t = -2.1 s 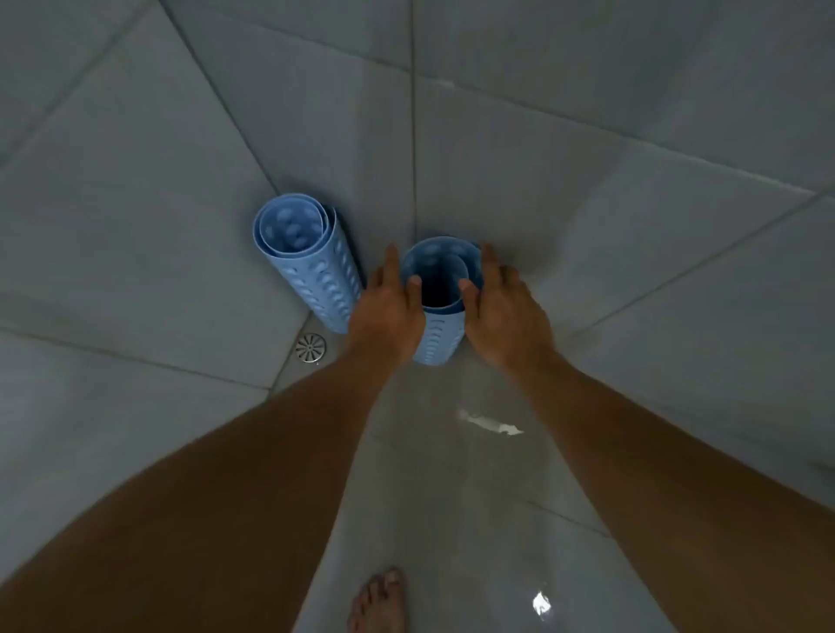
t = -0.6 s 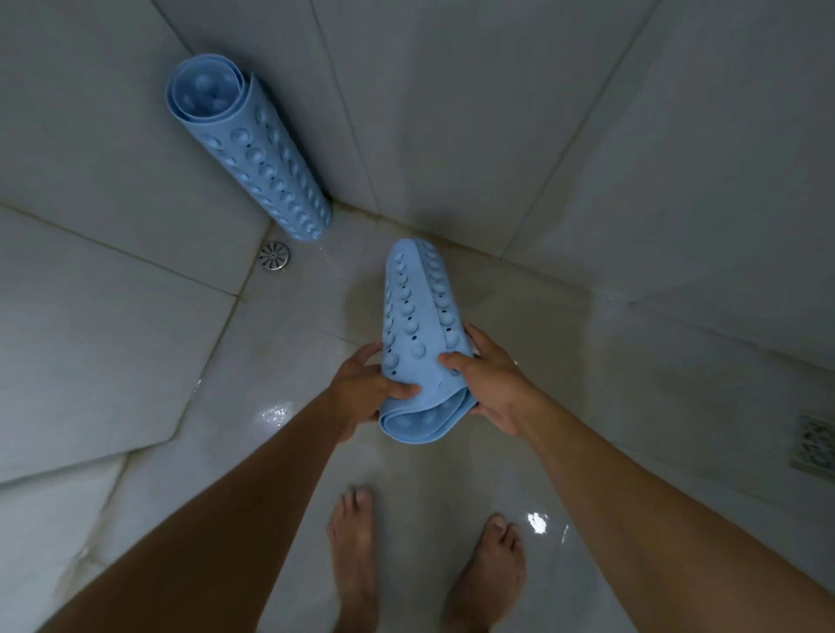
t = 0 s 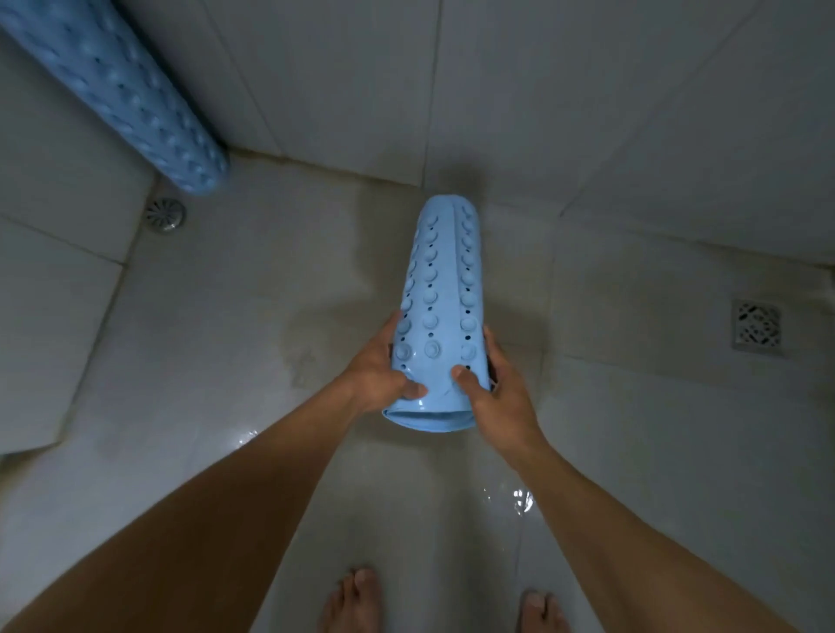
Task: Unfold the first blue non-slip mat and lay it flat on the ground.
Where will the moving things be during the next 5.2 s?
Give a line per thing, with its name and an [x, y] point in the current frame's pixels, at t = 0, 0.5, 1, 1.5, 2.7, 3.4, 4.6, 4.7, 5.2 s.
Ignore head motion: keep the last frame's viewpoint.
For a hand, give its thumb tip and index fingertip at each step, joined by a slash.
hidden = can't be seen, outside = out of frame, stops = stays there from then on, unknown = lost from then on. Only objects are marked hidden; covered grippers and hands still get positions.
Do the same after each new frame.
blue non-slip mat: [440, 313] [450, 325] [444, 324] [446, 324] [434, 323] [443, 326] [462, 332] [465, 332] [475, 338]
left hand: [430, 397]/[417, 316] [430, 360]/[430, 322] [426, 349]/[421, 305] [429, 332]/[412, 303] [408, 349]/[396, 314] [411, 345]/[399, 313] [484, 371]/[471, 337] [489, 373]/[472, 338] [521, 388]/[513, 355]
right hand: [453, 367]/[474, 327] [460, 371]/[482, 338] [465, 362]/[480, 329] [469, 368]/[467, 332] [430, 371]/[451, 330] [466, 365]/[488, 332] [519, 383]/[559, 350] [527, 389]/[569, 352] [579, 397]/[613, 366]

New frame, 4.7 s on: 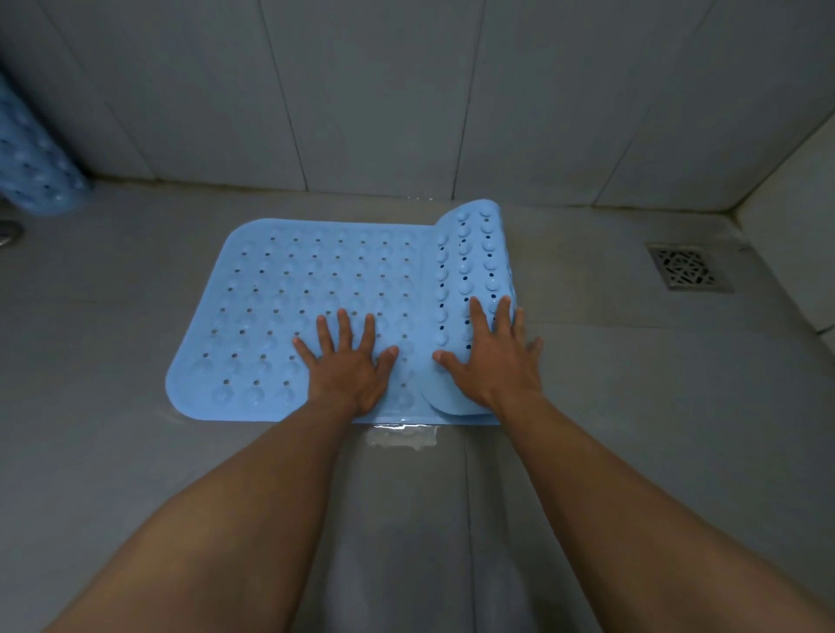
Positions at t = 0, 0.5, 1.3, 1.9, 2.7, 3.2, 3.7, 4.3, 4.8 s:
blue non-slip mat: [361, 313] [373, 315] [394, 324] [411, 324] [420, 316] stops
left hand: [391, 346]/[367, 313] [435, 357]/[419, 322] [521, 366]/[506, 326] [542, 364]/[517, 321] [489, 330]/[472, 295] [324, 267]/[310, 241] [312, 257]/[307, 234] [315, 256]/[306, 226] [317, 254]/[297, 225]
right hand: [437, 348]/[478, 296] [508, 355]/[534, 305] [578, 378]/[593, 321] [587, 378]/[603, 348] [550, 350]/[574, 323] [378, 267]/[393, 242] [359, 264]/[362, 237] [339, 258]/[346, 231] [340, 261]/[348, 233]

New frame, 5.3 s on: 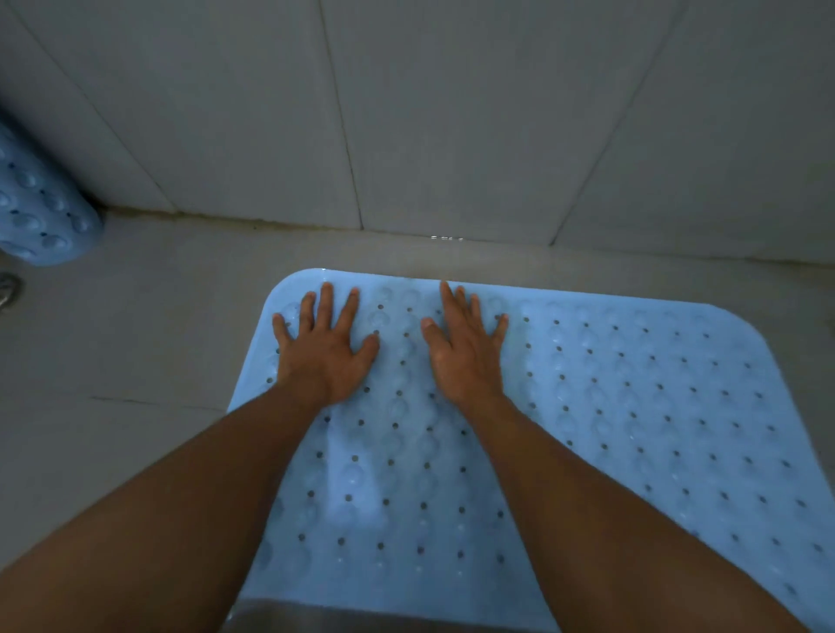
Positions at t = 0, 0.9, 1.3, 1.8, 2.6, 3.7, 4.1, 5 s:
left hand: [375, 332]/[352, 289] [616, 355]/[589, 307] [625, 353]/[593, 304] [615, 354]/[586, 308] [328, 457]/[309, 396] [327, 446]/[332, 395] [496, 464]/[483, 406] [654, 491]/[622, 423]
right hand: [426, 320]/[445, 285] [654, 365]/[661, 322] [659, 358]/[656, 319] [658, 359]/[657, 320] [370, 476]/[390, 418] [389, 469]/[399, 413] [542, 486]/[548, 427] [690, 496]/[675, 446]

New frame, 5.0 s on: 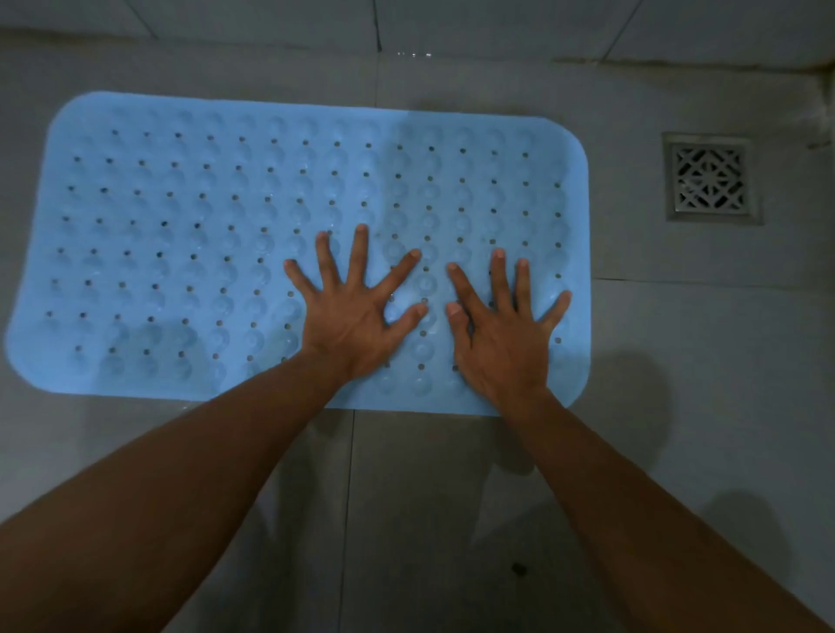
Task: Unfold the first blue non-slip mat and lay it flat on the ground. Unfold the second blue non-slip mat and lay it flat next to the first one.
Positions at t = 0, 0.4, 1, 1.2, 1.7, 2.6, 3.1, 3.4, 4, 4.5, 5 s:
left hand: [420, 302]/[407, 246] [418, 305]/[394, 240] [172, 280]/[150, 205] outside outside outside outside outside outside outside unknown
right hand: [458, 307]/[459, 266] [462, 309]/[467, 263] [266, 271]/[303, 185] [73, 216]/[107, 97] outside outside outside outside outside outside unknown

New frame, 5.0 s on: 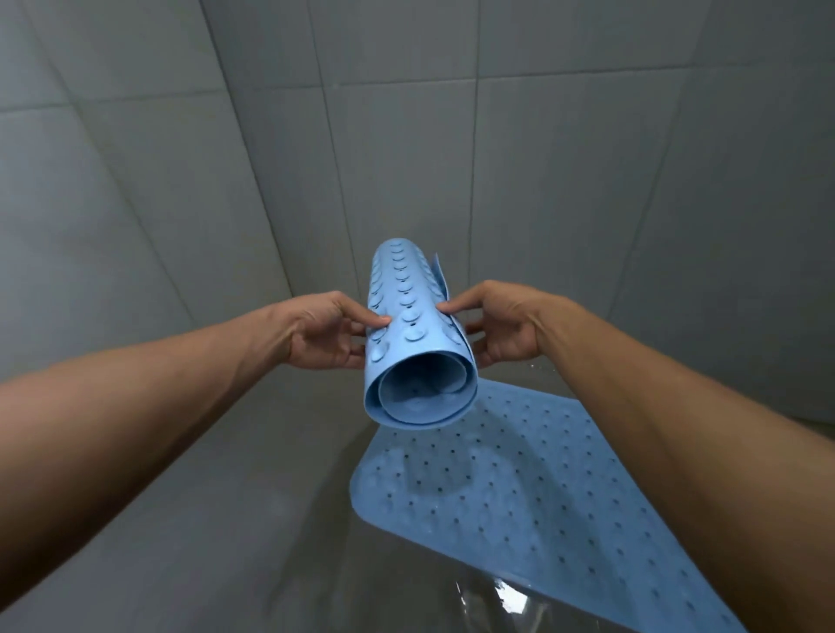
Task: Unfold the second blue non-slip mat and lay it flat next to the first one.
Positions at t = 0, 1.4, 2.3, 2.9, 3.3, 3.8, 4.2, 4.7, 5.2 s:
blue non-slip mat: [414, 329] outside outside outside outside outside outside outside outside
left hand: [390, 333]/[399, 327] outside outside outside outside outside outside outside outside
right hand: [436, 318]/[433, 322] outside outside outside outside outside outside outside outside

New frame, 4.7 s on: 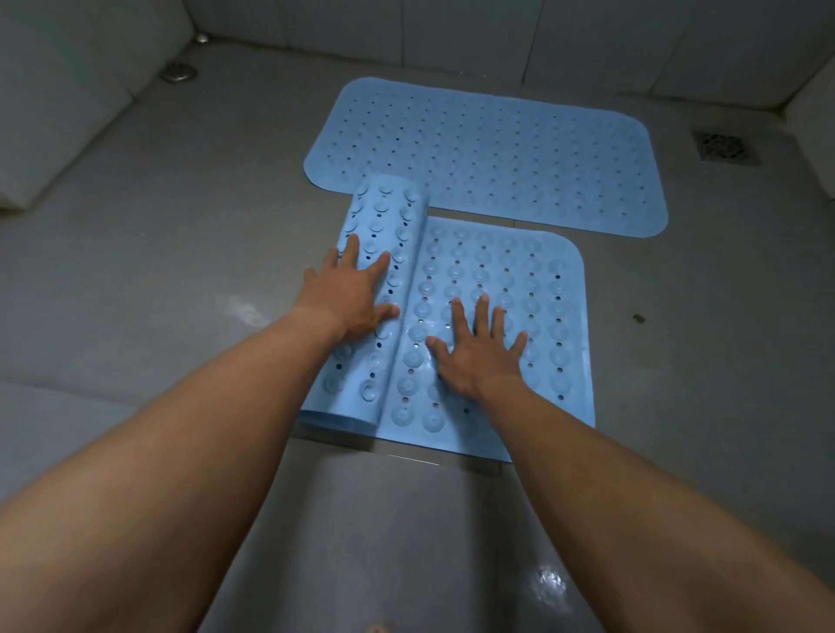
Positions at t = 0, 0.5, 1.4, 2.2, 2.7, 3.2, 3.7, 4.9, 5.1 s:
blue non-slip mat: [437, 326] [459, 328] [475, 323] [473, 327] [452, 327] [456, 325] [455, 315] [445, 311] [447, 311]
left hand: [397, 305]/[386, 246] [418, 322]/[387, 254] [378, 296]/[374, 241] [334, 282]/[316, 242] [353, 292]/[288, 260] [351, 289]/[295, 262] [353, 282]/[297, 256] [356, 283]/[304, 256] [357, 282]/[305, 254]
right hand: [432, 335]/[458, 300] [470, 342]/[496, 306] [461, 329]/[481, 293] [464, 334]/[487, 300] [492, 333]/[515, 299] [490, 328]/[513, 296] [491, 320]/[513, 288] [523, 336]/[565, 300] [524, 334]/[565, 300]

